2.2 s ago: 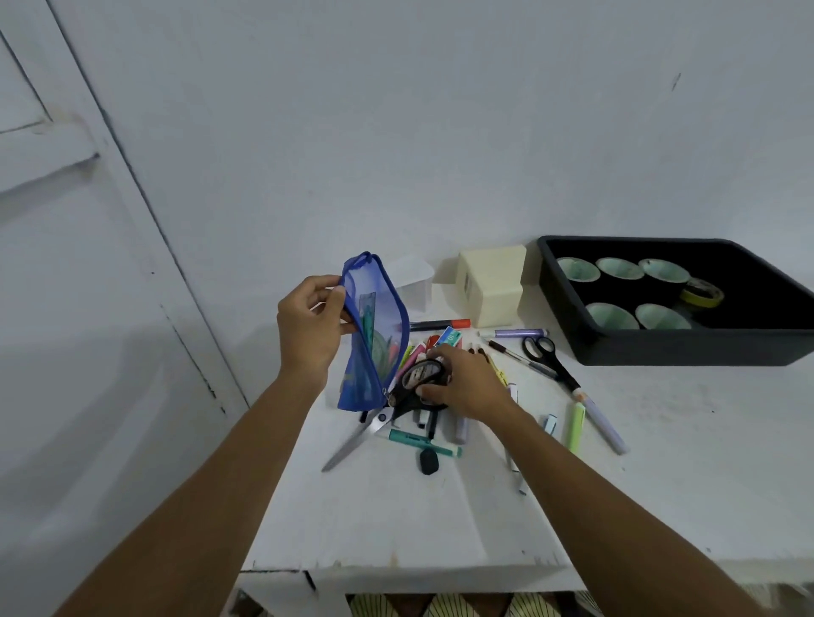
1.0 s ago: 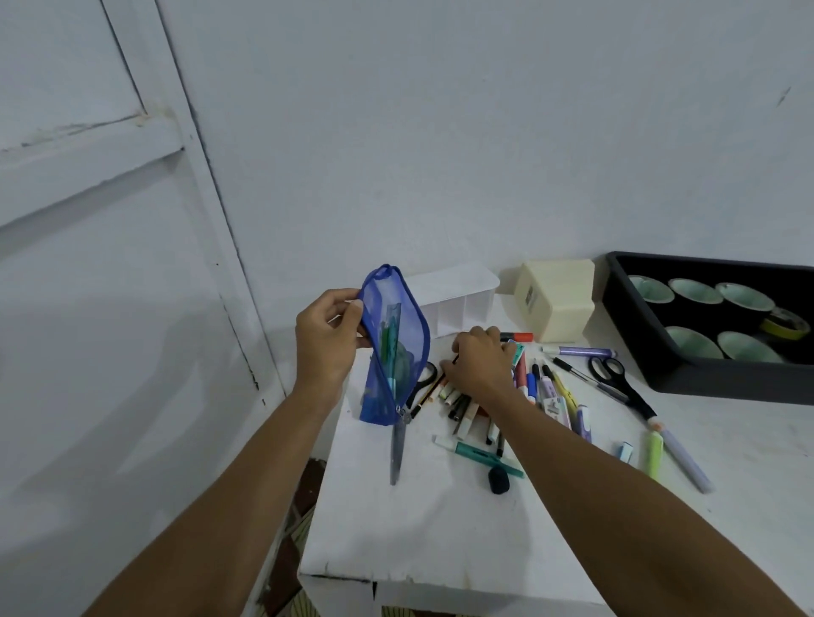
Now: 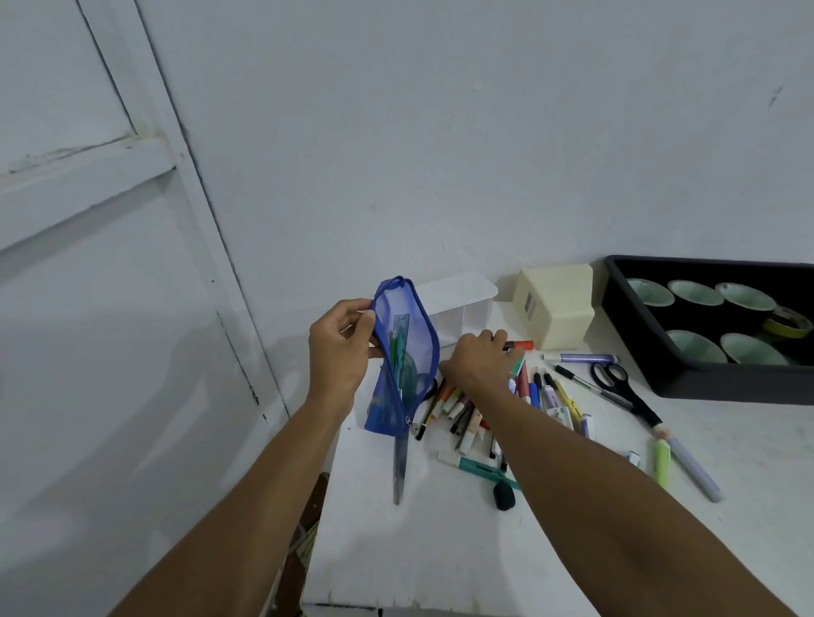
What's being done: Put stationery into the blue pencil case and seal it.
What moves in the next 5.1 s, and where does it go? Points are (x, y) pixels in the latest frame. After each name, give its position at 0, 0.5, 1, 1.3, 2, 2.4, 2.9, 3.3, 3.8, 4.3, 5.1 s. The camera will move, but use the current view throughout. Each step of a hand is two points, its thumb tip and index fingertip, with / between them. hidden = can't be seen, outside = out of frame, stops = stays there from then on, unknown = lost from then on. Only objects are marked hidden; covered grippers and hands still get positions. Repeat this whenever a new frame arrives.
blue mesh pencil case: (403, 356) (403, 358) (432, 368) (442, 386) (450, 401) (453, 406) (476, 392) (477, 382) (464, 365) (448, 358) (429, 361)
yellow and black pencil: (430, 410) (469, 318) (457, 371) stops
small black sharpener: (504, 496) (504, 496) (504, 496) (504, 496) (502, 493) (519, 434) hidden hidden hidden hidden hidden
blue and silver compass: hidden hidden hidden hidden hidden hidden hidden hidden hidden (466, 435) (474, 420)
left hand: (368, 313)/(374, 305) (368, 315)/(375, 308) (392, 324)/(400, 318) (402, 338)/(411, 332) (417, 348)/(423, 342) (415, 356)/(421, 348) (435, 347)/(442, 339) (437, 337)/(444, 330) (426, 321)/(434, 315) (408, 315)/(415, 309) (390, 318)/(397, 311)
right hand: (446, 363)/(464, 353) (484, 280)/(483, 281) (470, 326)/(461, 335) (498, 402)/(486, 394) (505, 501)/(495, 478) (517, 443)/(515, 429) (546, 385)/(526, 372) (540, 427)/(538, 398) (530, 424)/(512, 394) (504, 411)/(493, 380) (487, 411)/(476, 396)

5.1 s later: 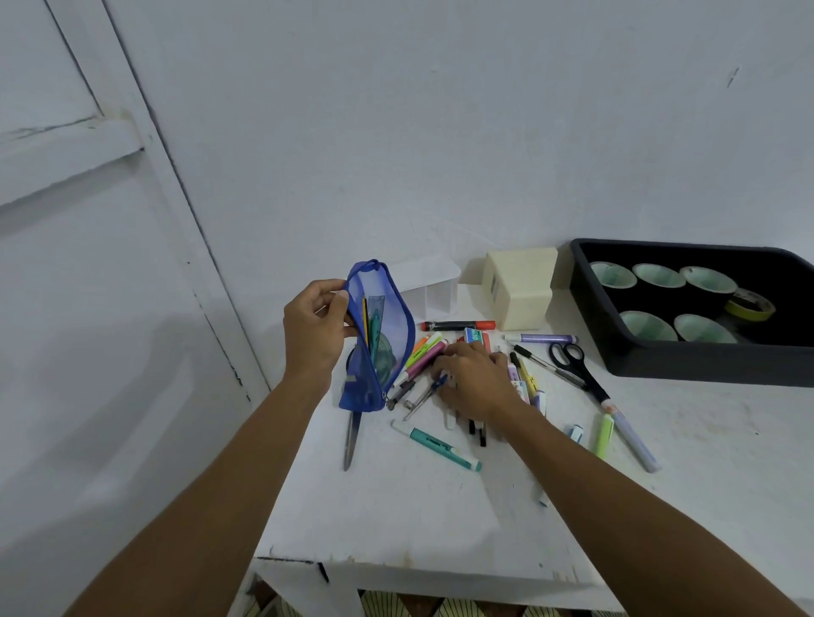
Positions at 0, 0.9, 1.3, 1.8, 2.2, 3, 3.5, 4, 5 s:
blue mesh pencil case: (376, 336) (430, 336) (439, 344) (443, 343) (445, 344) (462, 343) (474, 350) (505, 360) (404, 337)
blue and silver compass: (426, 394) (439, 356) stops
purple highlighter: (560, 456) (560, 456) (560, 456) (560, 456) (560, 456) (560, 456) (560, 456) (592, 469) hidden
blue highlighter: (568, 481) (568, 481) (568, 481) (568, 481) (568, 481) (568, 481) (568, 481) (588, 482) (582, 469)
left hand: (339, 293)/(346, 287) (390, 292)/(398, 288) (404, 299)/(412, 293) (410, 297)/(414, 292) (413, 300)/(417, 294) (422, 299)/(428, 292) (437, 305)/(443, 297) (476, 312)/(483, 302) (361, 295)/(372, 287)
right hand: (440, 386)/(431, 372) (474, 292)/(482, 289) (521, 385)/(511, 366) (482, 369)/(494, 362) (478, 380)/(500, 367) (509, 284)/(499, 269) (570, 409)/(557, 378) (585, 429)/(585, 393) (470, 392)/(467, 365)

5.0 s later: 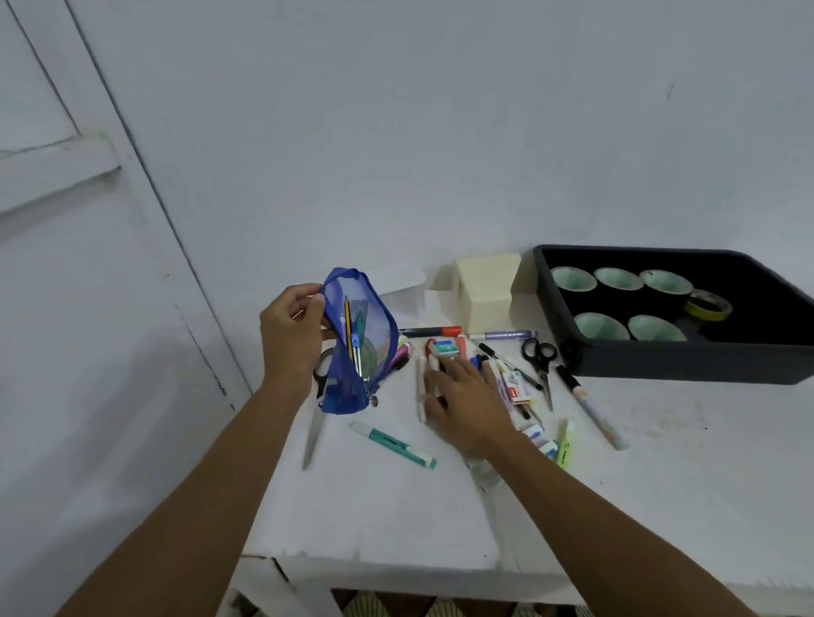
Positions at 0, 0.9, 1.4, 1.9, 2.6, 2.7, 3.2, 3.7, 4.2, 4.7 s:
blue mesh pencil case: (357, 340) (334, 345) (341, 338) (311, 340) (375, 349) (381, 349) (431, 340) (482, 358) (493, 382) (525, 352)
flat pencil lead case: hidden (380, 367) (381, 371) (409, 298) hidden hidden hidden hidden hidden hidden
left hand: (315, 300)/(325, 293) (294, 306)/(304, 298) (295, 300)/(305, 292) (268, 297)/(280, 290) (340, 305)/(347, 298) (341, 305)/(348, 295) (377, 330)/(379, 289) (415, 356)/(426, 349) (544, 333)/(541, 327) (409, 320)/(419, 319)
right hand: (427, 392)/(427, 367) (421, 381)/(412, 367) (397, 371)/(378, 363) (417, 291)/(411, 282) (397, 364)/(396, 354) (381, 398)/(394, 372) (513, 349)/(504, 345) (556, 347)/(567, 331) (542, 343)/(552, 332) (607, 332)/(629, 333)

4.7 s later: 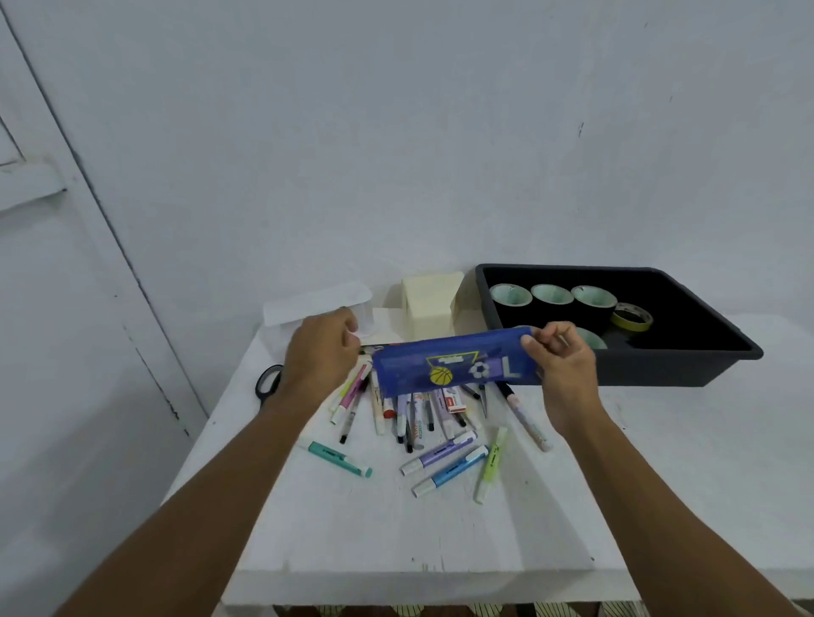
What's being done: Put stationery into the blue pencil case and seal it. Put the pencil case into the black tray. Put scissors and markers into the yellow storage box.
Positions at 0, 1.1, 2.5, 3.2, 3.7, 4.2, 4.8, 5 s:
blue mesh pencil case: (455, 361) (556, 311) (613, 349) (654, 351) stops
yellow storage box: (432, 304) (432, 304) (432, 304) (432, 304) (431, 292) (435, 293) (431, 287) (431, 287)
white storage box: (315, 309) (315, 309) (315, 309) (315, 309) (315, 309) (315, 309) (337, 293) (349, 255)
left hand: (343, 333)/(353, 332) (500, 306)/(502, 289) (620, 330)/(601, 335) (469, 324)/(450, 306) (442, 305)/(411, 289) (418, 306)/(422, 309) (363, 308)/(344, 268) (364, 263)/(329, 224)
right hand: (523, 340)/(540, 340) (630, 318)/(634, 311) (644, 328)/(649, 345) (520, 314)/(520, 317) (464, 325)/(454, 316) (442, 320)/(449, 309) (402, 314)/(451, 281) (401, 315)/(450, 282)

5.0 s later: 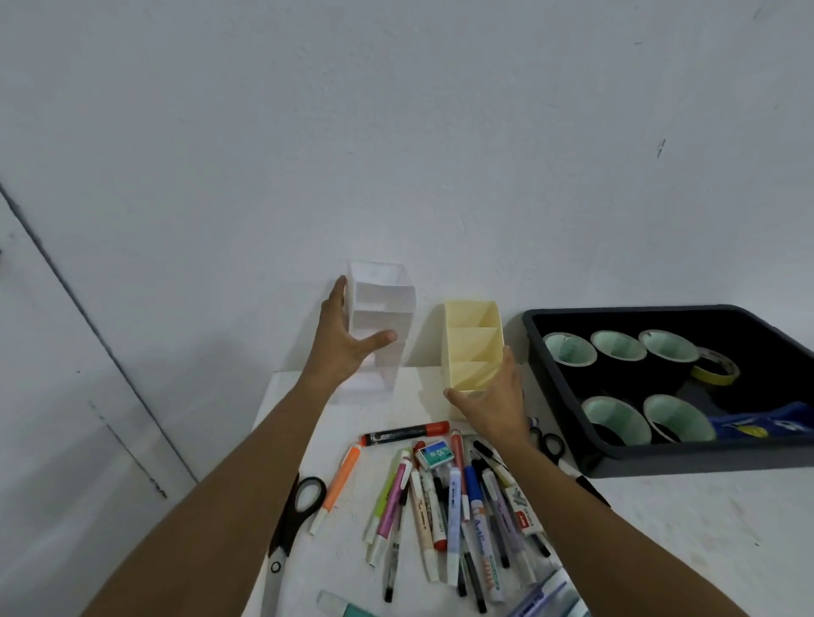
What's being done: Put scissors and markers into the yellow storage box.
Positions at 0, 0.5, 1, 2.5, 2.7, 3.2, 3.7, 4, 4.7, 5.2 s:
large black-handled scissors: (282, 541) (282, 541) (282, 541) (282, 541) (282, 541) (282, 541) (282, 541) (282, 541) (302, 506) (471, 289)
small black scissors: (548, 445) (548, 445) (548, 445) (511, 436) (501, 420) (479, 280) (456, 317) stops
white storage box: (378, 326) (364, 335) stops
left hand: (396, 331)/(346, 279) (386, 340)/(361, 301) (386, 347)/(319, 301) (438, 460)/(436, 437) (452, 430)/(449, 405) (456, 390)/(468, 367) (460, 402)/(466, 371) (387, 409)/(394, 394) (308, 419)/(311, 420) (430, 366)/(427, 351)
right hand: (444, 391)/(501, 344) (433, 386)/(488, 341) (439, 392)/(487, 341) (522, 445)/(520, 413) (514, 426)/(503, 408) (493, 273)/(483, 261) (473, 321)/(453, 310) (454, 350)/(436, 329) (322, 461)/(323, 433) (487, 266)/(488, 252)

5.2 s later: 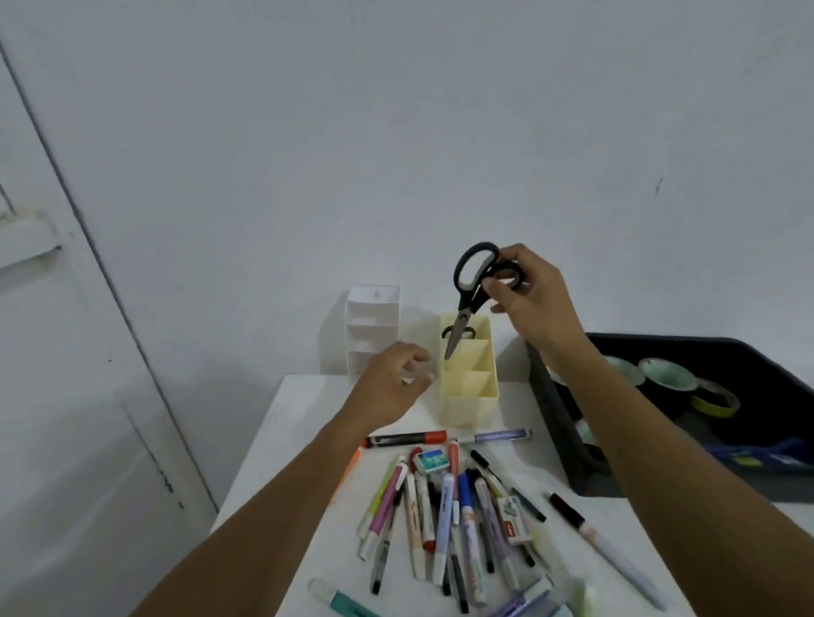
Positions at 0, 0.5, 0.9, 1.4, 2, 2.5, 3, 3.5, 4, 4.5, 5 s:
large black-handled scissors: (469, 302) (470, 311) (454, 326) stops
blue-capped white marker: (469, 537) (469, 537) (469, 537) (469, 537) (469, 537) (469, 537) (479, 527) (466, 370) (476, 347) (479, 359) (479, 359)
black-capped white marker: (604, 550) (604, 550) (604, 550) (604, 550) (604, 550) (542, 518) (533, 481) (518, 356) (494, 352) (493, 360) (493, 360)
red-capped black marker: (406, 439) (406, 439) (406, 439) (406, 439) (406, 439) (406, 439) (406, 439) (406, 439) (406, 439) (406, 439) (433, 425)
left hand: (430, 373)/(429, 359) (454, 404)/(447, 356) (459, 402)/(447, 359) (456, 402)/(449, 363) (425, 488)/(414, 446) (480, 524)/(470, 466) (493, 522)/(475, 463) (465, 361)/(470, 345) (472, 357)/(482, 342) (453, 366)/(461, 355) (429, 428)/(430, 423)
right hand: (487, 283)/(488, 270) (478, 298)/(472, 289) (461, 315)/(457, 305) (510, 386)/(501, 371) (530, 538)/(538, 494) (541, 522)/(536, 478) (535, 493)/(513, 435) (522, 340)/(530, 320) (498, 358)/(493, 344) (518, 386)/(506, 368) (502, 439)/(494, 439)

